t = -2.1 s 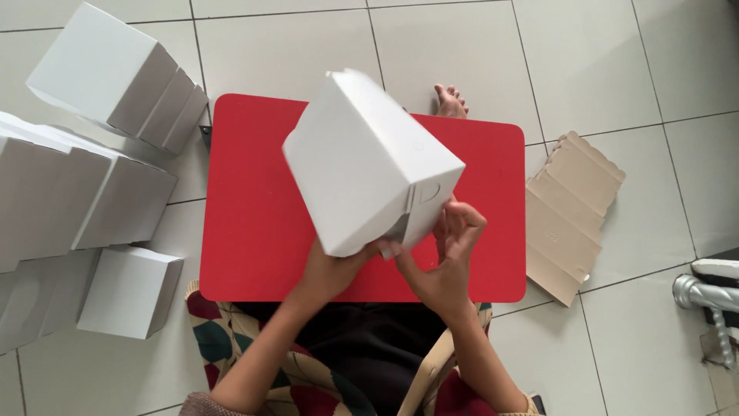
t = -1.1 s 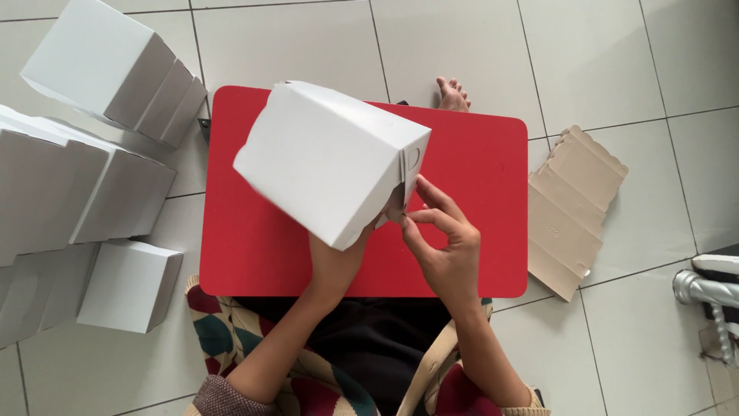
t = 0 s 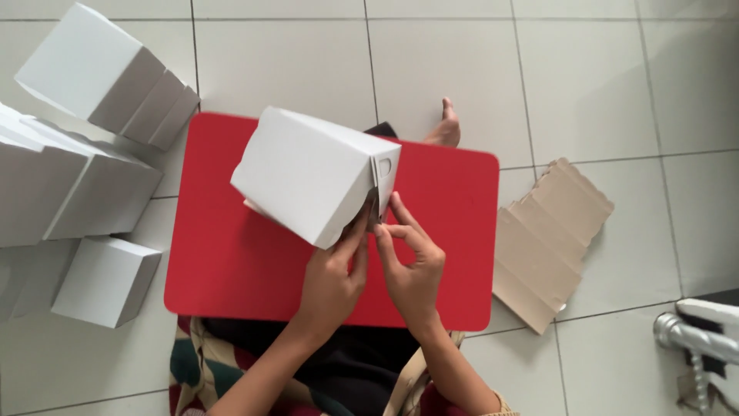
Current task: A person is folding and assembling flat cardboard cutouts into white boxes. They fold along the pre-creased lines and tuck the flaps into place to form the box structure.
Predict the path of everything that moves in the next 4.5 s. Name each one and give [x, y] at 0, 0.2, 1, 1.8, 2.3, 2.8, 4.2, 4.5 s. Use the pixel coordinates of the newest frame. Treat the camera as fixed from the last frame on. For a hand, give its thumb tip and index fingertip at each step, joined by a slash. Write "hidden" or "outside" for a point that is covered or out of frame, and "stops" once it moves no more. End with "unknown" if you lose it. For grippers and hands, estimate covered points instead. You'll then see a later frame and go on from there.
white cardboard box with scalloped lid: [318, 176] [316, 175] [314, 180] [293, 191] [294, 212] [299, 184] [308, 158] [296, 179]
left hand: [375, 238]/[379, 203] [364, 237]/[371, 207] [353, 256]/[352, 222] [346, 209]/[332, 237] [333, 246]/[329, 209] [321, 197]/[298, 194] [307, 214]/[325, 191] [319, 238]/[319, 222]
right hand: [376, 230]/[374, 229] [380, 223]/[378, 226] [356, 242]/[360, 236] [332, 281]/[383, 201] [379, 252]/[369, 211] [376, 214]/[375, 200] [376, 222]/[379, 212] [373, 248]/[377, 235]

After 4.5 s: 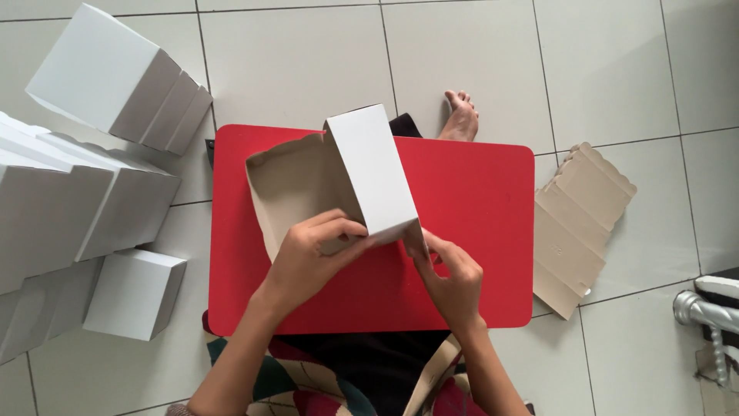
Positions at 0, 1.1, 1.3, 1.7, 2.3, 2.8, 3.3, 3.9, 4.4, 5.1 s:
left hand: [370, 246]/[370, 229] [370, 240]/[373, 237] [368, 239]/[372, 237] [366, 234]/[372, 230] [380, 251]/[379, 239] [379, 256]/[370, 211] [372, 237]/[375, 227] [379, 217]/[377, 210] [387, 218]/[385, 211] [382, 222]/[384, 212]
right hand: [415, 248]/[421, 236] [388, 243]/[397, 255] [387, 242]/[398, 256] [380, 245]/[391, 246] [377, 241]/[397, 242] [376, 240]/[437, 200] [378, 248]/[431, 205] [404, 228]/[403, 217] [402, 225]/[402, 220] [392, 238]/[383, 221]

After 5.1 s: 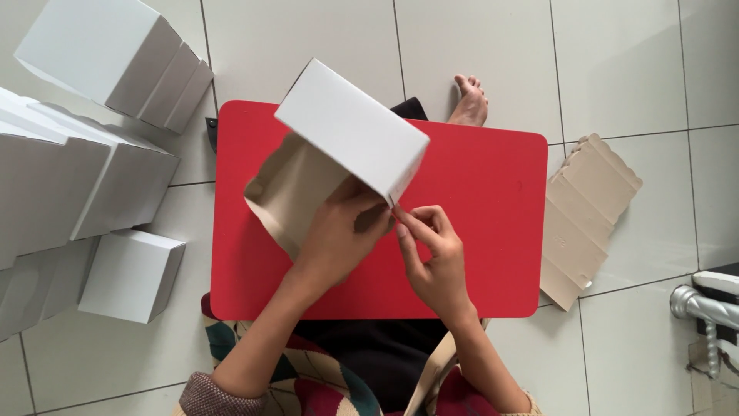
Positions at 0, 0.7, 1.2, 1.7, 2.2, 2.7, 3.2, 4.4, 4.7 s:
white cardboard box with scalloped lid: [337, 162] [392, 158] [405, 155] [408, 139] [395, 145] [394, 150] [391, 144] [376, 151] [401, 154]
left hand: [396, 209]/[397, 199] [411, 188]/[413, 159] [379, 244]/[366, 243] [391, 220]/[382, 226] [388, 217]/[391, 212] [400, 226]/[401, 220] [408, 221]/[413, 209] [396, 235]/[395, 198] [387, 194]/[363, 142]
right hand: [403, 226]/[395, 208] [410, 233]/[450, 212] [439, 224]/[452, 211] [424, 229]/[419, 227] [427, 221]/[418, 228] [428, 215]/[426, 223] [433, 209]/[425, 216] [417, 226]/[429, 207] [450, 214]/[473, 212]

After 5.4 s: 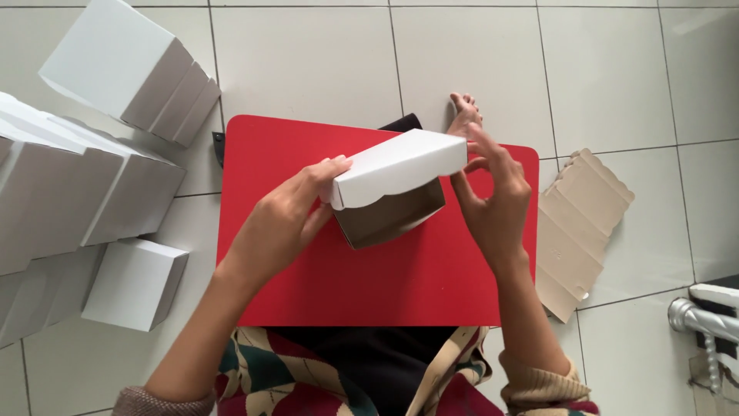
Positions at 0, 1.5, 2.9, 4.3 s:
white cardboard box with scalloped lid: [395, 185] [378, 191] [377, 182] [505, 221]
left hand: [334, 204]/[348, 164] [353, 251]/[371, 202] [402, 229]/[433, 168] [465, 208]/[468, 166]
right hand: [452, 164]/[475, 129] [422, 224]/[432, 203] [424, 230]/[424, 220] [527, 238]/[540, 215]

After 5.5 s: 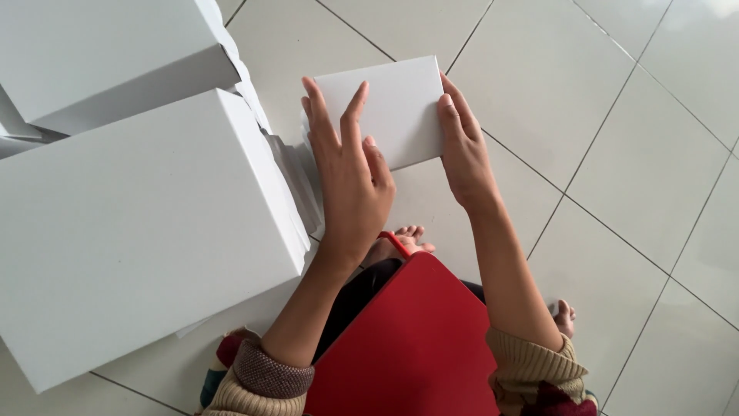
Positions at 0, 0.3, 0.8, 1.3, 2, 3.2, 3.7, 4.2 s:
white cardboard box with scalloped lid: [379, 118] [367, 115] outside stops
flat brown cardboard cutout: [371, 261] [371, 261] [371, 261] [371, 261] [371, 261] [483, 187] [238, 308] [250, 322]
left hand: [359, 140]/[362, 84] [363, 139]/[372, 90] [366, 207]/[375, 155] [295, 298]/[284, 246] [469, 246]/[477, 227] [474, 186]/[490, 160] outside outside
right hand: [447, 96]/[434, 75] [442, 96]/[428, 76] [373, 245]/[401, 181] [340, 296]/[339, 253] [455, 276]/[468, 237] [551, 228]/[535, 199] [337, 401]/[300, 398] [375, 399]/[365, 391]

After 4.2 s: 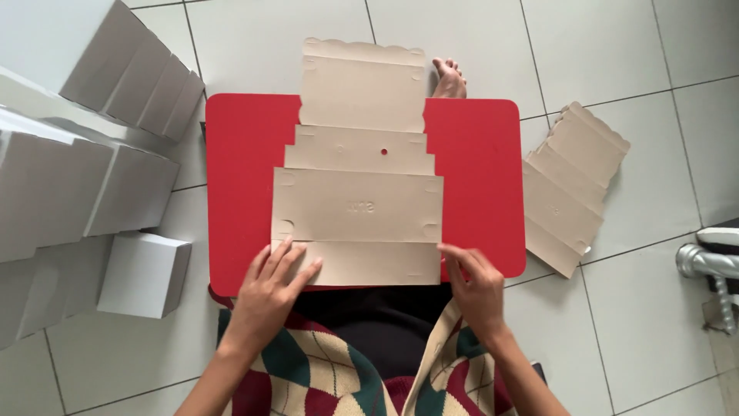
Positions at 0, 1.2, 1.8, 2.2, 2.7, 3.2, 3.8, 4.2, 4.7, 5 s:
flat brown cardboard cutout: [360, 168] [308, 179] [304, 178] [302, 176] [318, 192] [303, 180] [306, 176] [310, 171] [289, 180] [272, 186]
left hand: [287, 275]/[316, 259] [378, 313]/[376, 250] [373, 286]/[365, 242] [371, 290]/[358, 241] [309, 307]/[307, 300] [296, 249]/[248, 219] [312, 265]/[285, 224] [297, 269]/[295, 268] [283, 247]/[232, 217] [269, 254]/[237, 210]
right hand: [448, 257]/[441, 248] [410, 249]/[428, 209] [405, 245]/[415, 240] [379, 267]/[377, 255] [432, 240]/[407, 250] [396, 227]/[412, 198] [382, 220]/[387, 191] [384, 263]/[380, 234] [387, 202]/[400, 169] [390, 202]/[376, 168]

